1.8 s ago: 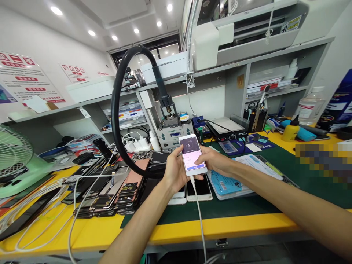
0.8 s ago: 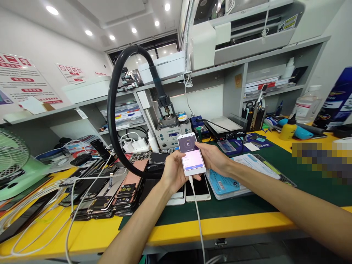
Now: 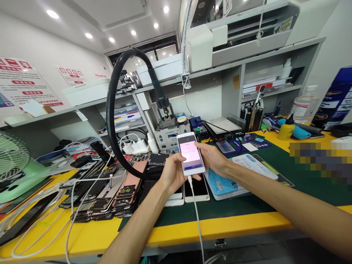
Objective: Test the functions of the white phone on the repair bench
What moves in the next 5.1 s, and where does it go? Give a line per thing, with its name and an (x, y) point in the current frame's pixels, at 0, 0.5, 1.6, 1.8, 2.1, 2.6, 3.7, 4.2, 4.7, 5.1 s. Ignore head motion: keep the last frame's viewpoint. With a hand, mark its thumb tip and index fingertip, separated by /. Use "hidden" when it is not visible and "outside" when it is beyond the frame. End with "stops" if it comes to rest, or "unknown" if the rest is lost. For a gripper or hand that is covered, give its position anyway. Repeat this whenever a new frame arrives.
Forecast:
left hand: (186, 159)/(196, 148) (187, 158)/(195, 149) (184, 157)/(194, 149) (185, 156)/(194, 149) (185, 154)/(195, 150) (182, 149)/(199, 152) (183, 156)/(196, 152) (185, 152)/(196, 149) stops

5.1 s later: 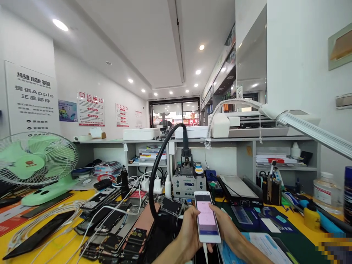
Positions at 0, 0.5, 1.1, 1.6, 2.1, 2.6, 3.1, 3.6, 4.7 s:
left hand: (200, 207)/(212, 207) (200, 212)/(211, 209) (204, 215)/(211, 209) (205, 215)/(211, 211) (205, 216)/(212, 211) (202, 210)/(212, 211) (202, 209)/(212, 210) (203, 210)/(213, 211) (202, 204)/(213, 210)

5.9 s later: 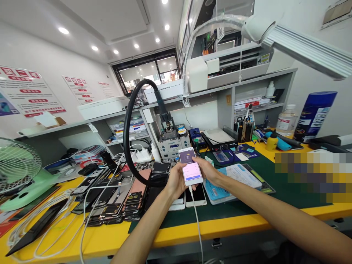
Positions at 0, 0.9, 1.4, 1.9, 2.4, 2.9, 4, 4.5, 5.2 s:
white smartphone with charging cable: (190, 166) (190, 166) (190, 166) (190, 166) (190, 166) (190, 166) (194, 169) (196, 173) (189, 166)
left hand: (187, 164)/(196, 162) (187, 164)/(195, 162) (186, 164)/(195, 162) (186, 163)/(195, 162) (188, 165)/(195, 161) (191, 173)/(195, 164) (191, 176)/(200, 166) (190, 177)/(201, 166) (180, 156)/(192, 156)
right hand: (192, 158)/(186, 164) (191, 158)/(186, 163) (191, 158)/(186, 163) (191, 158)/(186, 164) (191, 158)/(186, 162) (191, 158)/(185, 163) (198, 139)/(194, 140) (179, 144)/(185, 148) (192, 156)/(186, 165)

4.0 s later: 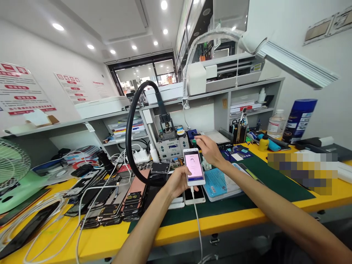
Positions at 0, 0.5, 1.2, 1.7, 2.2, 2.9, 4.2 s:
white smartphone with charging cable: (194, 166) (196, 170) (189, 164) (190, 163) (192, 163) (193, 161) (195, 159)
left hand: (191, 173)/(199, 164) (191, 174)/(201, 164) (180, 154)/(191, 155) (180, 154)/(186, 158) (193, 140)/(189, 132) (191, 130)/(188, 138) (189, 169)/(193, 165)
right hand: (198, 138)/(194, 139) (179, 143)/(184, 147) (192, 155)/(185, 163) (196, 152)/(186, 160) (199, 150)/(187, 159) (201, 149)/(186, 156) (197, 155)/(188, 160)

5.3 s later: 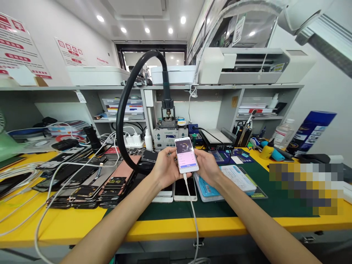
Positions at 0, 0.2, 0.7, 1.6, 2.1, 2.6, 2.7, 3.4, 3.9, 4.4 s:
white smartphone with charging cable: (186, 155) (187, 154) (189, 154) (189, 155) (189, 155) (190, 156) (190, 156) (189, 153) (206, 145) (207, 146)
left hand: (178, 149)/(185, 151) (178, 148)/(185, 151) (177, 145)/(187, 151) (179, 145)/(188, 151) (183, 150)/(189, 151) (184, 156)/(189, 152) (184, 155)/(190, 152) (178, 144)/(191, 150) (166, 139)/(180, 145) (176, 144)/(189, 152)
right hand: (193, 149)/(183, 149) (193, 151)/(185, 150) (192, 155)/(186, 150) (191, 154)/(186, 152) (194, 148)/(185, 150) (193, 149)/(185, 149) (192, 151)/(186, 149) (187, 153)/(187, 148) (209, 139)/(196, 142) (214, 139)/(195, 142)

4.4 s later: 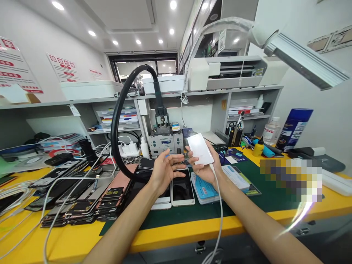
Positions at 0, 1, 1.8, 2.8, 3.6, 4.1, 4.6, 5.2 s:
white smartphone with charging cable: (200, 150) (171, 163) (180, 160) (182, 157) (181, 156) (181, 158) (182, 161) (182, 162)
left hand: (170, 150)/(183, 156) (165, 148)/(181, 160) (170, 148)/(180, 154) (169, 148)/(180, 149) (167, 147)/(178, 150) (167, 147)/(179, 149) (170, 150)/(182, 154) (172, 150)/(183, 155)
right hand: (206, 142)/(189, 146) (191, 147)/(179, 163) (188, 152)/(181, 160) (185, 158)/(180, 155) (188, 151)/(175, 156) (187, 152)/(176, 155) (184, 157)/(178, 159) (185, 158)/(178, 162)

